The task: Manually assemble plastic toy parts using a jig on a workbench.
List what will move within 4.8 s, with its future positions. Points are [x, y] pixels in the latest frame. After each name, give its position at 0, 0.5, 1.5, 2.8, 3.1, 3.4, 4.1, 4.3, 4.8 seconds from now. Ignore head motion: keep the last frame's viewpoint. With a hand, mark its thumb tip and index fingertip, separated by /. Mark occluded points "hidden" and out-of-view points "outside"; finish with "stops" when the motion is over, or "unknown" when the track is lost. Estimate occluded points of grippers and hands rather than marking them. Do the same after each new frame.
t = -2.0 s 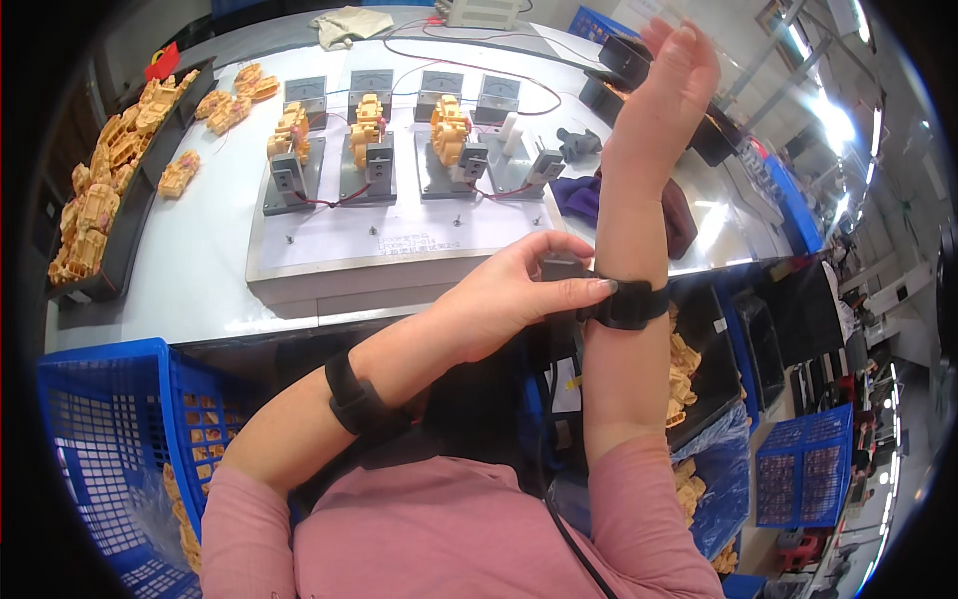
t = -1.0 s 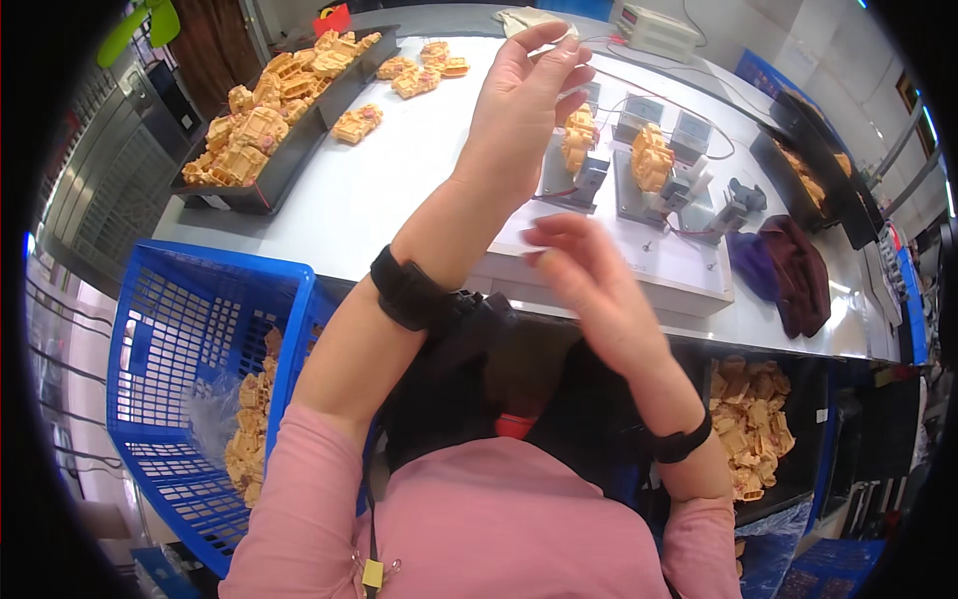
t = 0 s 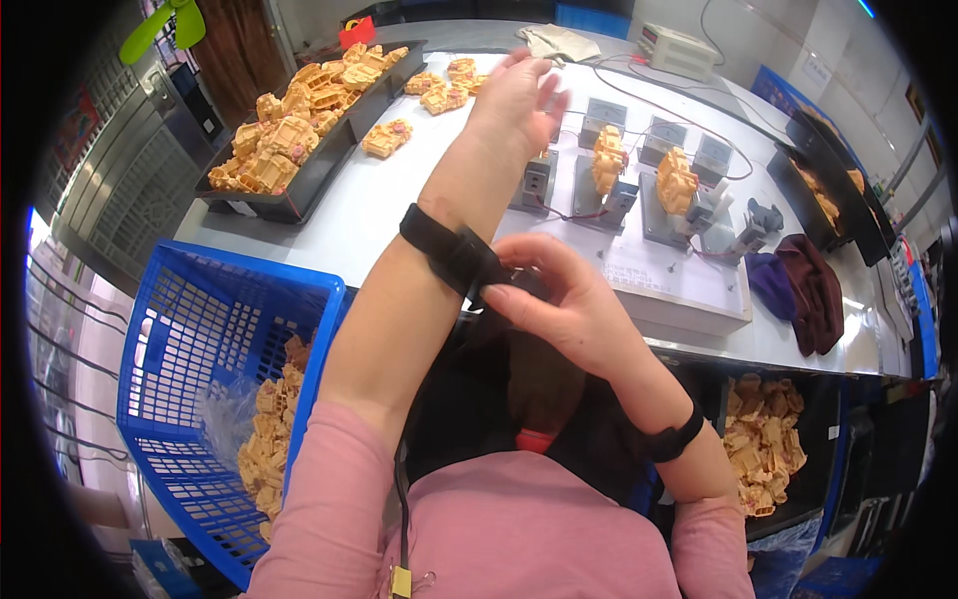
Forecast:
left hand: [548, 68]/[523, 36] [542, 63]/[541, 27] [403, 113]/[414, 107] [506, 246]/[509, 238] [505, 245]/[507, 240] [510, 244]/[511, 239] stops
right hand: [492, 306]/[487, 267] [474, 284]/[494, 244] unknown

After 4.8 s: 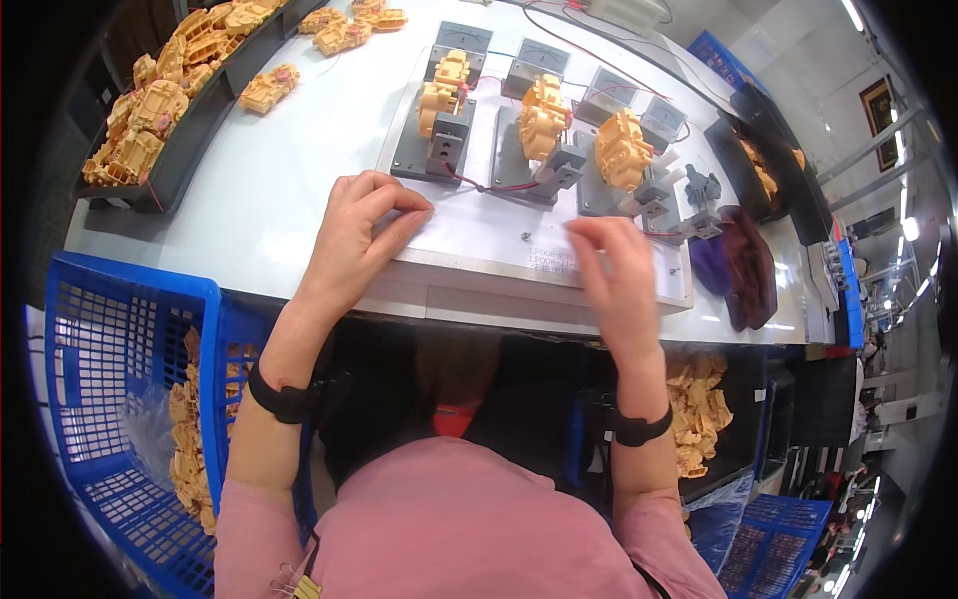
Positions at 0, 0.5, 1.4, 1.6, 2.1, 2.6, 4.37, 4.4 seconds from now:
left hand: [418, 220]/[415, 215] [418, 222]/[415, 217] [417, 215]/[415, 209] [416, 216]/[414, 210] [417, 221]/[414, 215] [413, 223]/[412, 211] [434, 97]/[425, 93] [417, 83]/[415, 72]
right hand: [579, 241]/[584, 230] [531, 240]/[537, 235] [536, 238]/[541, 227] [536, 239]/[541, 231] [539, 233]/[543, 229] [486, 228]/[495, 206] [405, 198]/[418, 148] [398, 198]/[412, 147]

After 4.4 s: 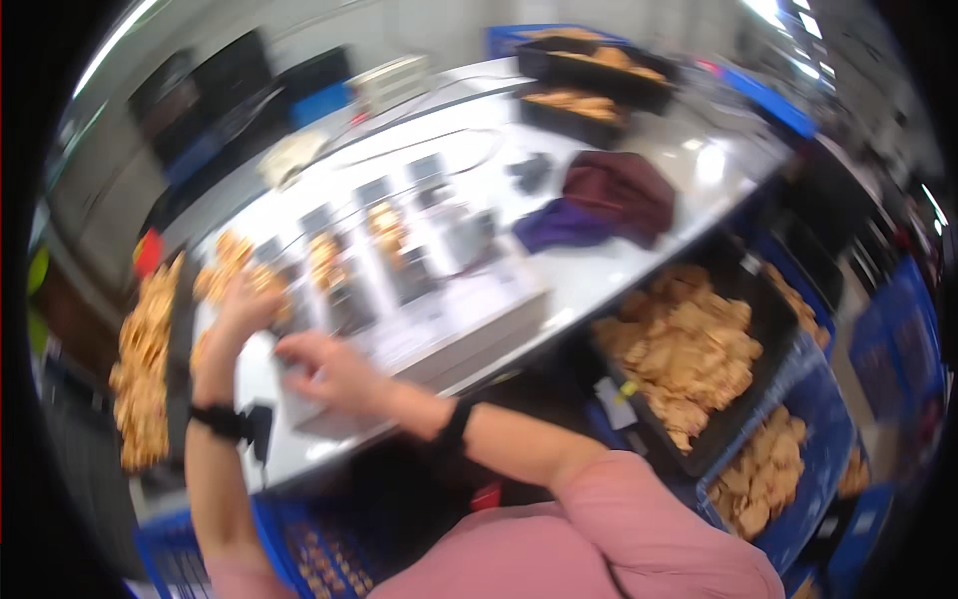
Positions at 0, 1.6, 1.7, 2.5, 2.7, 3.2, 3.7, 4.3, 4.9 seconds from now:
yellow plastic toy gearbox: [326, 262] [326, 262] [326, 262] [326, 262] [326, 262] [313, 269] [309, 251] [770, 229] hidden
left hand: [257, 306]/[254, 298] [339, 404]/[330, 403] [339, 404]/[330, 404] [341, 406]/[331, 405] [342, 408]/[332, 407] [316, 291]/[290, 259] [297, 255]/[294, 202] [307, 405]/[304, 382] [319, 417]/[311, 420]
right hand: [279, 395]/[265, 361] [377, 357]/[373, 346] [376, 356]/[373, 346] [373, 354]/[372, 349] [373, 359]/[372, 354] [341, 339]/[335, 299] [351, 336]/[361, 273] [769, 227]/[769, 229] [465, 322]/[460, 298]

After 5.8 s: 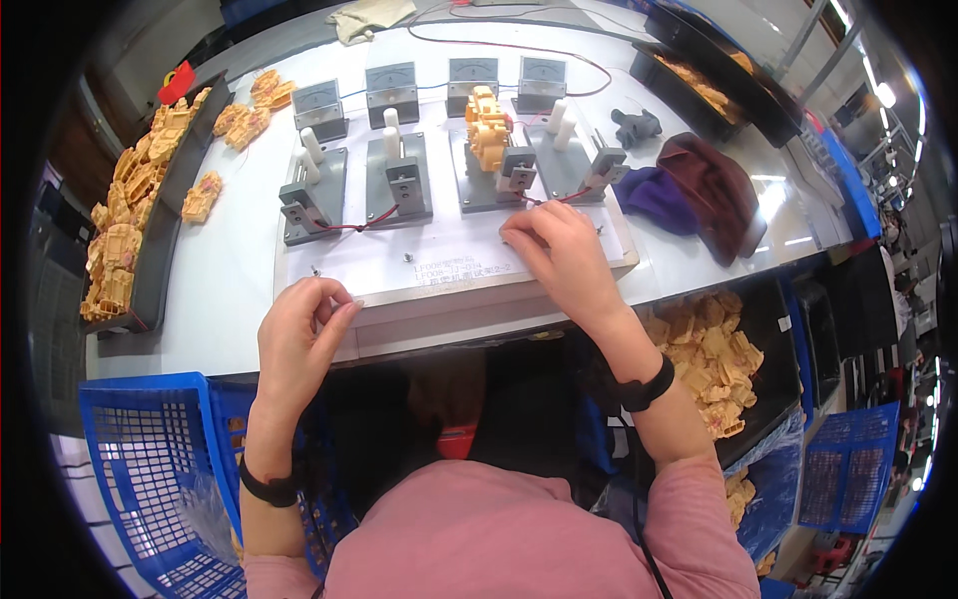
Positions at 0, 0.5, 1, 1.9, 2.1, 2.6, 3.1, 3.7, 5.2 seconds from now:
yellow plastic toy gearbox: [486, 129] [486, 129] [486, 129] [604, 273] [717, 308] hidden hidden hidden hidden
yellow plastic toy gearbox: hidden hidden hidden hidden hidden hidden [251, 467] [243, 469] [182, 239]
left hand: [349, 308]/[338, 303] [344, 311]/[336, 307] [348, 308]/[343, 291] [606, 322]/[653, 239] [530, 318]/[595, 205] [96, 373]/[100, 363] [258, 473]/[249, 466] [255, 478]/[238, 470] [188, 260]/[172, 225]
right hand: [511, 236]/[516, 233] [510, 242]/[516, 237] [520, 216]/[537, 194] [572, 305]/[617, 240] [709, 313]/[712, 305] [785, 272]/[785, 268] [709, 226]/[719, 209] [524, 214]/[513, 189] [333, 241]/[343, 213]

